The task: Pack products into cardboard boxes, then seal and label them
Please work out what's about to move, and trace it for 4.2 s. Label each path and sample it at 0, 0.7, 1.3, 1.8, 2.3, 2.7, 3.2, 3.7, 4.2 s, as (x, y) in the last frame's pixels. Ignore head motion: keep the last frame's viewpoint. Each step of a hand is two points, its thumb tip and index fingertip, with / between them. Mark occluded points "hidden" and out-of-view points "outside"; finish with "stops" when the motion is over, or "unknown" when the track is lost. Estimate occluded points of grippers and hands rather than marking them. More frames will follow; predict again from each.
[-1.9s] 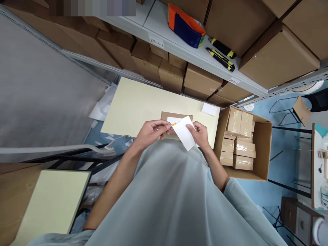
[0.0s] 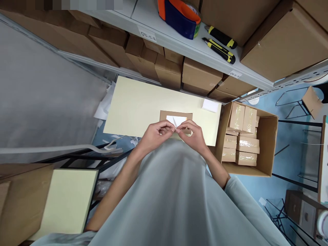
white adhesive label: (175, 124) (155, 116) (119, 108) (99, 107) (97, 109) (116, 108) (161, 114) (181, 120) (180, 121)
white label backing paper: hidden (133, 114) (115, 115) (100, 116) hidden hidden hidden hidden hidden
left hand: (176, 130)/(174, 132) (120, 117)/(120, 119) (72, 93)/(96, 105) (91, 106)/(112, 108) unknown
right hand: (174, 129)/(176, 132) (169, 120)/(171, 124) (118, 113)/(123, 118) (84, 106)/(92, 115) (101, 109)/(107, 116) (122, 108)/(130, 114) (165, 116)/(166, 122) (182, 122)/(183, 126) (187, 121)/(188, 123)

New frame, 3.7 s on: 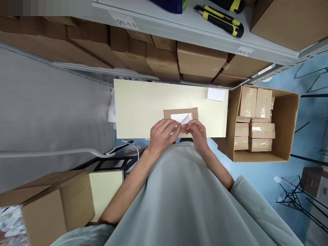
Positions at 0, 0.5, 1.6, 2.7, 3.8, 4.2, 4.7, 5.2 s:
white adhesive label: (186, 120) (185, 120) (176, 127) (181, 119) stops
left hand: (180, 128)/(180, 127) (180, 122)/(176, 124) (172, 129)/(170, 132) unknown
right hand: (187, 122)/(189, 126) (193, 119)/(194, 121) (183, 126)/(185, 127) (185, 111)/(185, 114) (184, 126)/(183, 116) (185, 121)/(186, 111) (191, 119)/(193, 109) (189, 122)/(193, 113)

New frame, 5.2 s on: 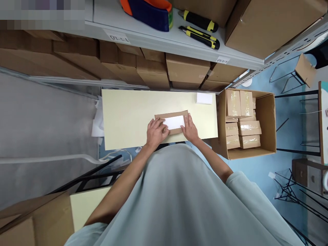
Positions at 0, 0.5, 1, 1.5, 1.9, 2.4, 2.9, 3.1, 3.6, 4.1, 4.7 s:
white adhesive label: (173, 122) (162, 121) (160, 122) (159, 122) (160, 123) (164, 123) (156, 120) (155, 120) (152, 120) stops
small flat cardboard box: (172, 123) (161, 121) (161, 122) (161, 122) (160, 123) (163, 123) (156, 121) (155, 121) (152, 120) stops
orange and blue tape dispenser: (148, 13) (148, 13) (148, 13) (148, 13) (148, 13) (148, 13) (148, 13) (148, 13) (148, 13) (139, 5) (148, 85)
left hand: (167, 129)/(169, 128) (161, 126)/(161, 117) (160, 127)/(159, 116) (157, 128)/(158, 117) (157, 128)/(159, 117) (147, 133)/(145, 123) (145, 131)/(141, 122) (145, 132)/(141, 122) (132, 82)/(118, 66) (136, 33)/(134, 12) (141, 101)/(145, 94)
right hand: (182, 125)/(185, 116) (164, 126)/(164, 116) (162, 124)/(163, 114) (163, 126)/(162, 117) (164, 122)/(166, 113) (178, 128)/(184, 123) (170, 133)/(173, 121) (170, 133)/(172, 121) (163, 85)/(170, 69) (145, 17)/(147, 6) (146, 90)/(151, 91)

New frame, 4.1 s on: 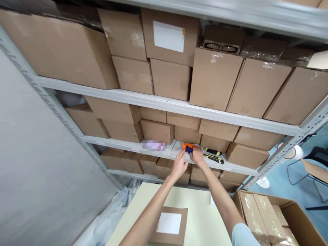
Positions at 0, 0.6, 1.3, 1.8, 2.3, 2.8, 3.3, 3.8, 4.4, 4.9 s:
orange and blue tape dispenser: (190, 148) (183, 185) (175, 214) (168, 225) (164, 242) outside outside outside outside (203, 242)
left hand: (186, 159)/(188, 152) (177, 198)/(180, 192) (167, 224)/(169, 217) (159, 213)/(163, 206) (156, 228)/(157, 233) (159, 240)/(160, 244) outside outside outside (176, 245)/(176, 243)
right hand: (191, 153)/(193, 149) (184, 190)/(184, 190) (170, 223)/(170, 220) (164, 241)/(169, 239) outside outside outside outside outside outside/(210, 245)

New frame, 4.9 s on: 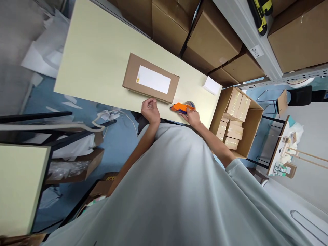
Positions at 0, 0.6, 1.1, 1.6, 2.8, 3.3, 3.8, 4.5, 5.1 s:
white adhesive label: (153, 79) (153, 79) (154, 79) hidden (163, 79) (165, 86) (146, 84) (151, 87) (151, 93)
small flat cardboard box: (151, 79) (151, 79) (152, 80) hidden (164, 81) (165, 89) (154, 84) (154, 88) (153, 94)
orange and blue tape dispenser: (182, 108) (181, 110) (180, 112) (170, 114) (192, 124) (190, 105) (169, 105) (174, 120) (197, 111)
left hand: (154, 101)/(154, 100) (164, 105)/(162, 106) (164, 89)/(162, 91) unknown
right hand: (180, 113)/(186, 111) (177, 115)/(185, 112) (176, 117)/(183, 114) (166, 119)/(172, 116) (189, 129)/(192, 127) (188, 110)/(191, 107) (169, 111)/(171, 106) (172, 126)/(176, 121) (196, 116)/(198, 114)

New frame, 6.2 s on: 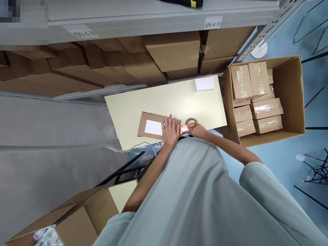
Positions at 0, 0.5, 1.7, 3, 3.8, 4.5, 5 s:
white adhesive label: (154, 128) (156, 126) (154, 128) (154, 128) (160, 126) (160, 126) (162, 115)
small flat cardboard box: (157, 127) (159, 125) (156, 128) (156, 128) (161, 125) (161, 125) (163, 114)
orange and blue tape dispenser: (188, 126) (211, 123) (183, 92) outside hidden hidden outside
left hand: (178, 126)/(176, 118) (180, 128)/(180, 120) (180, 120)/(177, 109) (134, 100)/(113, 86) unknown
right hand: (189, 132)/(189, 127) (211, 128)/(213, 124) (182, 98)/(189, 95) outside (179, 128)/(182, 123) (172, 127)/(173, 121) (176, 116)/(173, 107)

